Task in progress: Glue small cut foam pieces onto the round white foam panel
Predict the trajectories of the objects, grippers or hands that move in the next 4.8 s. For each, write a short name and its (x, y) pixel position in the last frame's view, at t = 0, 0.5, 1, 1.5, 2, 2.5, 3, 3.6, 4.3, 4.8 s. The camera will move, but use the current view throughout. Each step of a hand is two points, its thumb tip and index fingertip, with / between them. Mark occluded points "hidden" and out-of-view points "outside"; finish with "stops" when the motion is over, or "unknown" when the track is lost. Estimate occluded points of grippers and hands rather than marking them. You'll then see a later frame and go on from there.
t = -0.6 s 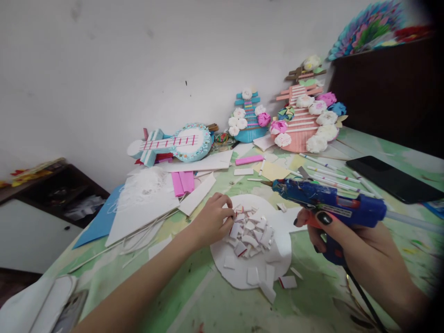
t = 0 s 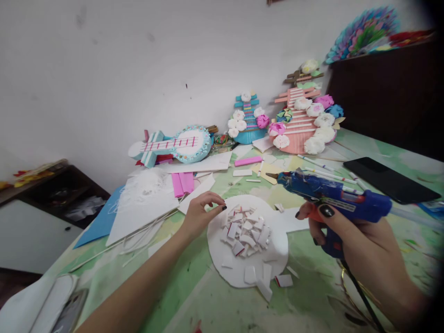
blue hot glue gun: (336, 199) (350, 197) (312, 226) (282, 250) (292, 243) (280, 250) (412, 193) (418, 194) (331, 222) (295, 234)
small white foam chip: (279, 206) (279, 206) (279, 206) (279, 206) (279, 206) (279, 206) (279, 206) (281, 206) (231, 216) (234, 221)
left hand: (224, 207)/(226, 207) (220, 232)/(220, 234) (234, 250)/(252, 245) (245, 280)/(261, 254) (239, 265)/(257, 257) (241, 270)/(258, 261) (246, 244)/(241, 251) (278, 201)/(290, 205) (232, 221)/(235, 213) (238, 228)/(237, 219)
right hand: (317, 205)/(304, 211) (334, 207)/(321, 209) unknown

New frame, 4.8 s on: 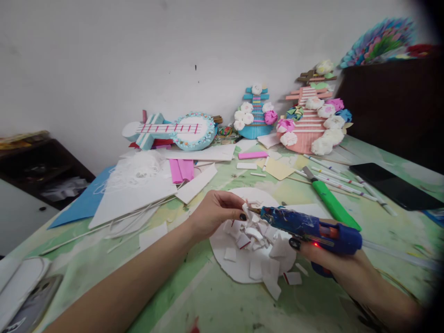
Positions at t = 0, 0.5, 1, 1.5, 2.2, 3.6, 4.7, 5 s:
blue hot glue gun: (312, 228) (333, 219) (358, 208) (361, 209) (361, 209) (368, 207) (365, 208) (363, 208)
left hand: (250, 217)/(248, 208) (243, 207)/(242, 200) (246, 208)/(247, 206) (249, 207)/(254, 207) (245, 210)/(256, 210) (254, 236)/(263, 208) (244, 227)/(232, 243) (227, 240)/(241, 253)

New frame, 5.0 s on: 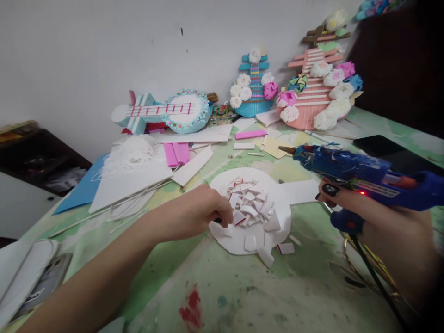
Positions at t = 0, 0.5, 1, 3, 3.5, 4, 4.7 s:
blue hot glue gun: (364, 177) (358, 179) hidden (358, 197) (356, 197) (355, 196) (351, 190)
small white foam square: (226, 231) (228, 233) (238, 183) (246, 204) (246, 205) hidden hidden
left hand: (221, 217)/(235, 228) (224, 231)/(227, 235) (236, 187)/(239, 186) (243, 206)/(242, 209) (245, 206)/(243, 207) (247, 222)/(255, 218) (272, 261)/(266, 262)
right hand: (323, 185)/(326, 183) (319, 192)/(322, 194) unknown

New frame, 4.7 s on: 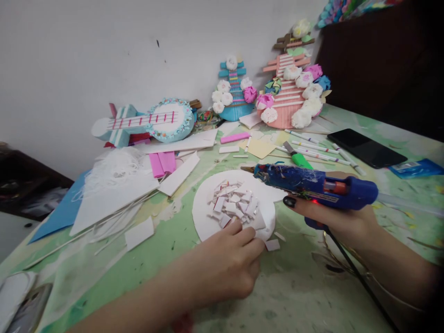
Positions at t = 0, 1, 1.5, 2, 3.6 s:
blue hot glue gun: (316, 185) (295, 203) (298, 199) (327, 175) (336, 167)
white foam rectangle: hidden (227, 195) (221, 189) (235, 201) hidden
left hand: (257, 260)/(253, 262) (229, 202)/(230, 189) (225, 195)/(224, 185) (237, 204)/(243, 197) (248, 219)/(249, 209)
right hand: (284, 205)/(301, 208) (276, 219)/(284, 224) (279, 211)/(300, 221) (294, 192)/(300, 188) (300, 181)/(305, 182)

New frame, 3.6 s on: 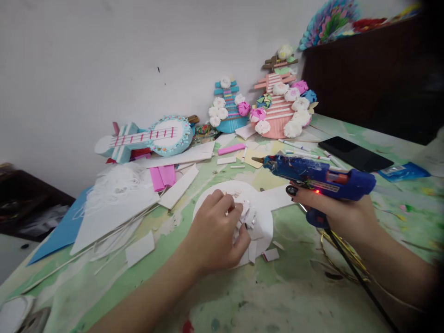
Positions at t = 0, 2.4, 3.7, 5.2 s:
blue hot glue gun: (319, 176) hidden (296, 193) (296, 195)
red-edged white foam piece: (271, 254) (207, 198) (219, 203) (215, 207)
left hand: (245, 228)/(246, 218) (207, 199)/(209, 200) (218, 208)/(215, 212) (210, 207)/(222, 211)

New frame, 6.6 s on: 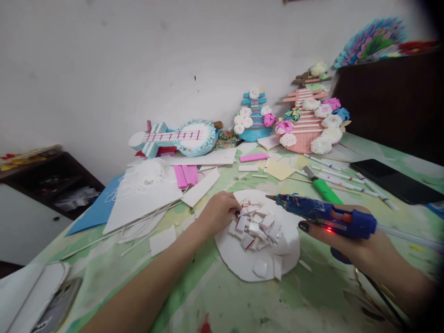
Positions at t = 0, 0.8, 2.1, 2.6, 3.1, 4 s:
blue hot glue gun: (325, 214) (331, 211) (326, 228) (337, 209) (342, 208) (343, 208)
small white foam square: (260, 268) (264, 267) (258, 214) (254, 209) (257, 215) hidden
left hand: (233, 210)/(243, 214) (268, 266)/(253, 264) (260, 224)/(262, 211) (252, 214)/(255, 207) (256, 218)/(258, 213) (265, 229)/(262, 227)
right hand: (303, 231)/(311, 231) (306, 223)/(309, 223) (300, 241)/(299, 233) (308, 218)/(311, 218) (313, 216)/(321, 224) (313, 216)/(322, 223)

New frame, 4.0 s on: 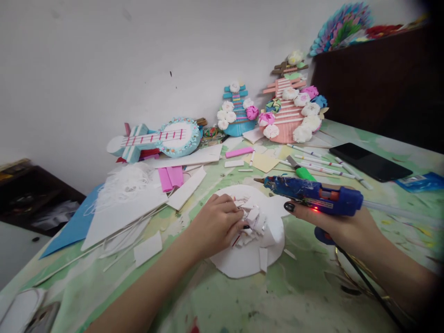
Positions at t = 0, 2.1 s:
blue hot glue gun: (316, 194) (292, 192)
left hand: (247, 224)/(247, 222) (204, 203)/(208, 209)
right hand: (289, 206)/(299, 212) (283, 201)/(285, 197)

